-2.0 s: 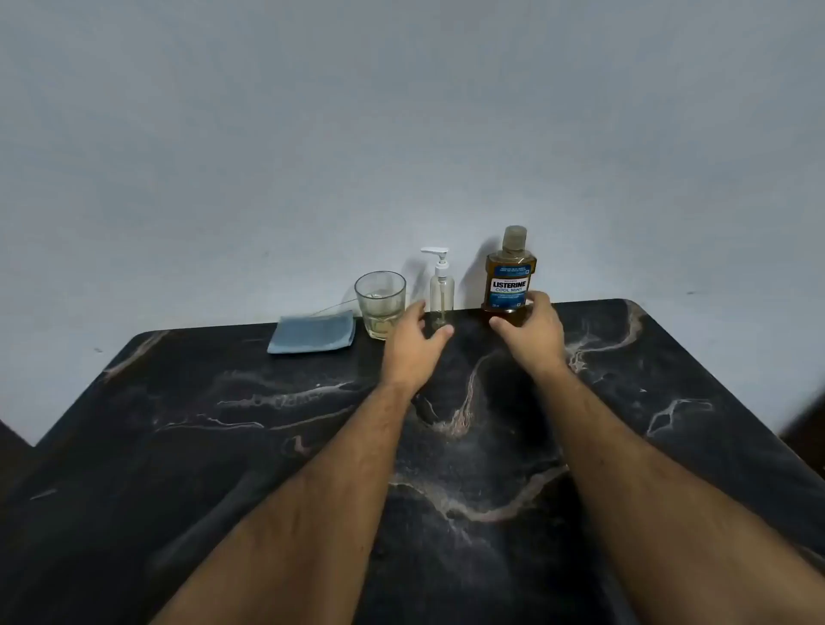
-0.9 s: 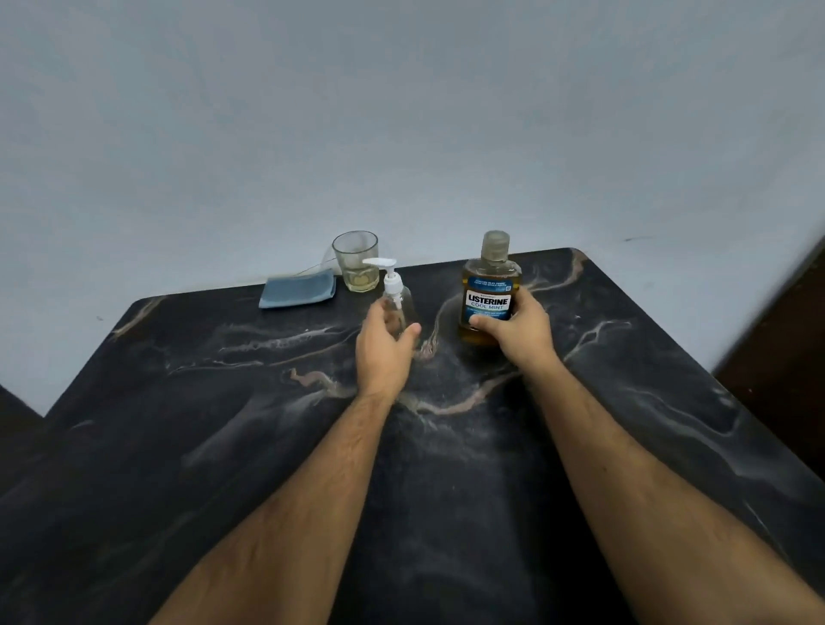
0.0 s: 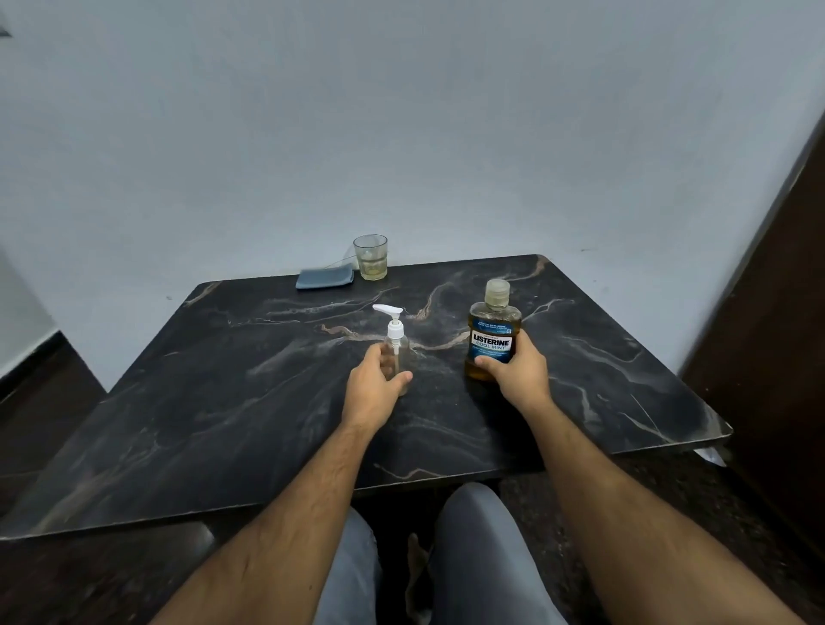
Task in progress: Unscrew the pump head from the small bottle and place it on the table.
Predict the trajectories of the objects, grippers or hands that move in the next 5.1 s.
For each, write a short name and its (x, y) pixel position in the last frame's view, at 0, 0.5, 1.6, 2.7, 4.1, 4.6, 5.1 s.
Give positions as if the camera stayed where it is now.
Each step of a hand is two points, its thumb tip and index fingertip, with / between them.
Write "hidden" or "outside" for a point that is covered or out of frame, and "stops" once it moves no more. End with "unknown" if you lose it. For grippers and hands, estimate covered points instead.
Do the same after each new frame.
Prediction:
white pump head with tube: (394, 327) (392, 332) (397, 329) (392, 330) (323, 277) (308, 348) (303, 380)
left hand: (408, 374)/(393, 352) (412, 380)/(392, 356) (398, 331)/(409, 326) (390, 337)/(399, 319) (337, 275)/(331, 269) (327, 343)/(315, 353) (324, 385)/(292, 384)
right hand: (477, 360)/(496, 335) (487, 363)/(528, 340) (387, 376)/(395, 366) stops

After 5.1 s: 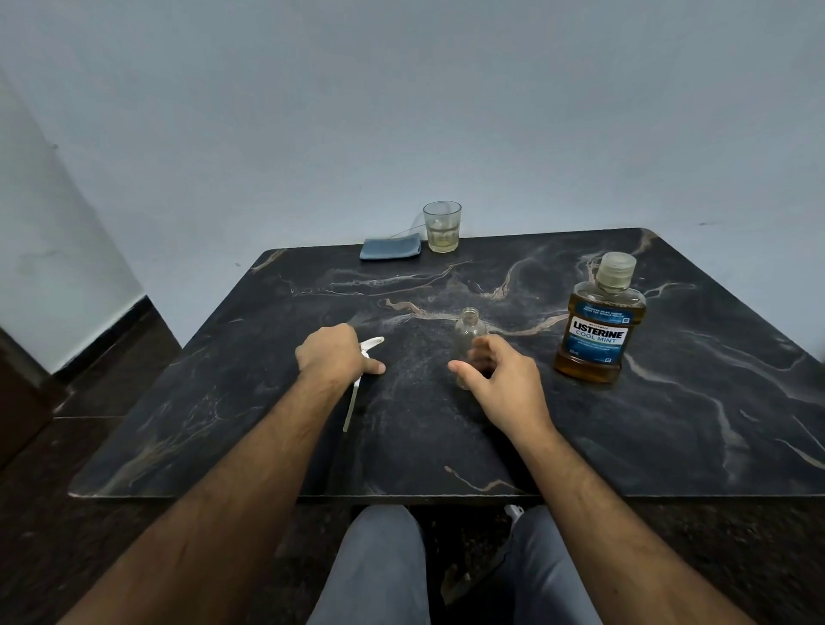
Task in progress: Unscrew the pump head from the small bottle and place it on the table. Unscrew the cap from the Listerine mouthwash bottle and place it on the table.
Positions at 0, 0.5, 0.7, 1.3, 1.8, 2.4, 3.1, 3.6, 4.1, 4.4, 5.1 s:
left hand: (384, 366)/(350, 362) (393, 365)/(356, 369) (391, 354)/(363, 353) (440, 348)/(445, 331) (501, 341)/(504, 330) (623, 266)/(614, 232) (643, 271)/(611, 253) (623, 277)/(621, 250) (629, 272)/(615, 255) (651, 273)/(606, 251) (634, 259)/(607, 238)
right hand: (451, 362)/(469, 347) (449, 361)/(470, 345) (451, 362)/(470, 344) (487, 369)/(516, 332) (578, 337)/(621, 300) (573, 339)/(587, 313) (572, 338)/(589, 315) stops

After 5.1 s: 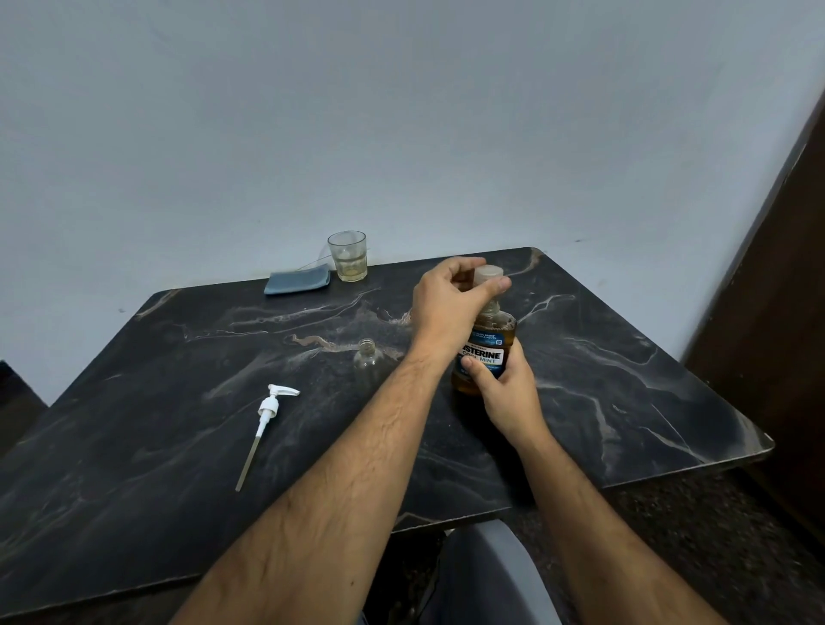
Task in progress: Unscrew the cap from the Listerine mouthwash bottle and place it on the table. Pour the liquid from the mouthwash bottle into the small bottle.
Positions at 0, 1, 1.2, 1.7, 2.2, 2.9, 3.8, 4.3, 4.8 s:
Listerine mouthwash bottle: (483, 353) (518, 346) (519, 347) (514, 347) (516, 345) (502, 349) (445, 366) (447, 361) (450, 361)
translucent mouthwash cap: (489, 280) (450, 339) (450, 343) (449, 351) (443, 358) (443, 358) hidden hidden hidden
left hand: (506, 281)/(484, 263) (448, 337)/(452, 324) (439, 345)/(447, 331) (459, 359)/(440, 319) (440, 398)/(441, 385) (396, 396)/(373, 365) (376, 391)/(355, 352) stops
right hand: (463, 360)/(482, 332) (501, 350)/(525, 334) (500, 350)/(526, 335) (497, 350)/(521, 332) (497, 351)/(520, 334) (482, 349)/(506, 333) (434, 384)/(442, 356) (438, 382)/(450, 358) (443, 378)/(455, 353)

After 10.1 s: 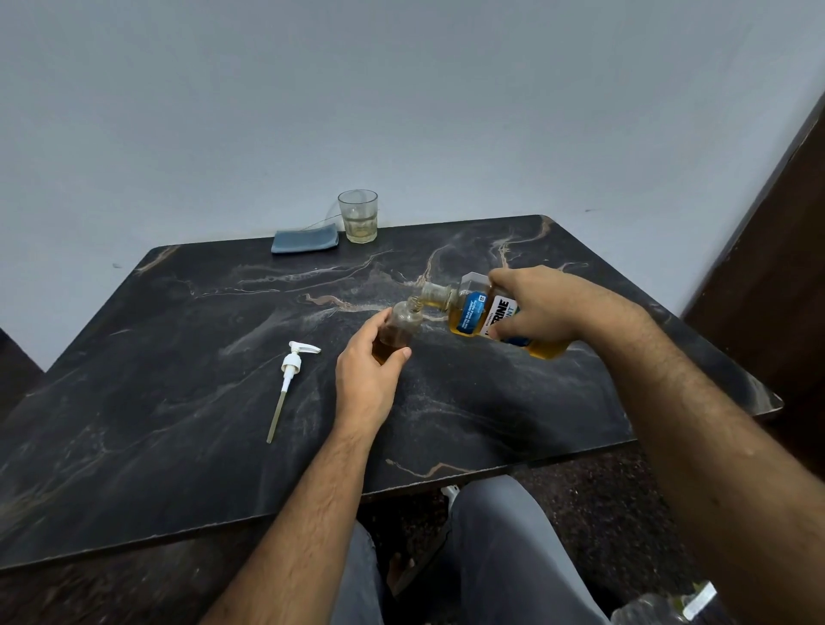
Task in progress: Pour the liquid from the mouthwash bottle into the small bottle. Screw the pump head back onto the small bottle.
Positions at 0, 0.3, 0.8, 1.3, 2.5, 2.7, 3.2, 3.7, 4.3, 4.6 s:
small clear bottle: (396, 331) (392, 327) (388, 325) (384, 326) (384, 326) (379, 326) (382, 332) stops
white pump head with tube: (291, 365) (291, 365) (291, 365) (291, 365) (291, 365) (291, 365) (291, 365) (291, 362) (313, 203) (345, 176)
Listerine mouthwash bottle: (496, 316) (484, 319) (479, 316) (546, 309) stops
left hand: (407, 351)/(387, 308) (404, 348)/(384, 307) (400, 345)/(377, 311) (400, 344)/(376, 313) (399, 342)/(373, 314) (402, 344)/(373, 313) (329, 327)/(324, 307) (317, 346)/(287, 371) (316, 191)/(321, 196) (347, 168)/(355, 174)
right hand: (485, 328)/(486, 297) (473, 335)/(481, 309) (464, 325)/(476, 300) (527, 304)/(553, 286) (541, 308)/(604, 290) (477, 328)/(498, 312) (372, 350)/(392, 308) (371, 343)/(382, 318) stops

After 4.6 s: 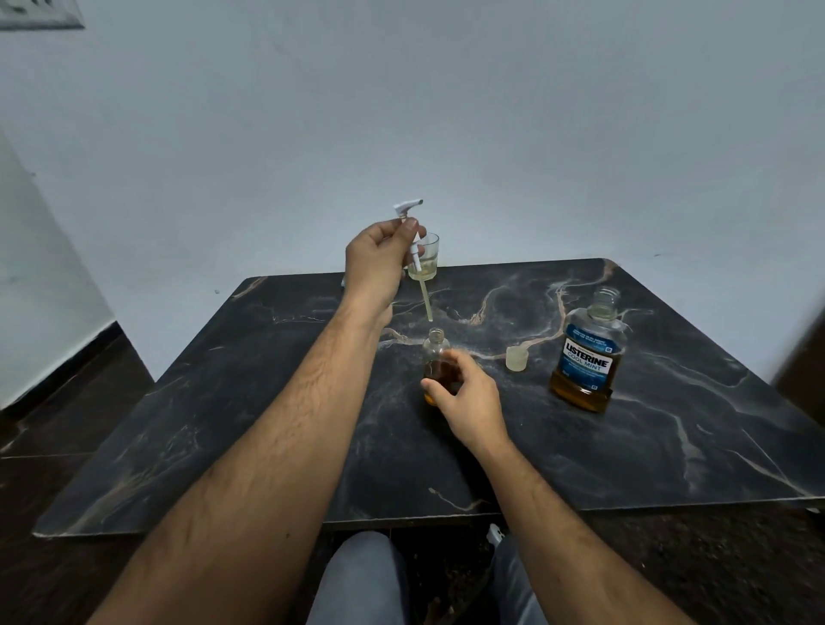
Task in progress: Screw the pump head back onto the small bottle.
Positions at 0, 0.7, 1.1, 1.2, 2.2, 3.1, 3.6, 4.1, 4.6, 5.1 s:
white pump head with tube: (409, 231) (437, 312) (436, 331) stops
left hand: (411, 222)/(418, 227) (442, 311)/(444, 301) (440, 328)/(442, 319) (440, 330)/(442, 322) (438, 335)/(425, 322) (449, 332)/(445, 330) (454, 321)/(436, 331) (447, 325)/(440, 336) (444, 328)/(433, 342) (446, 340)/(442, 333)

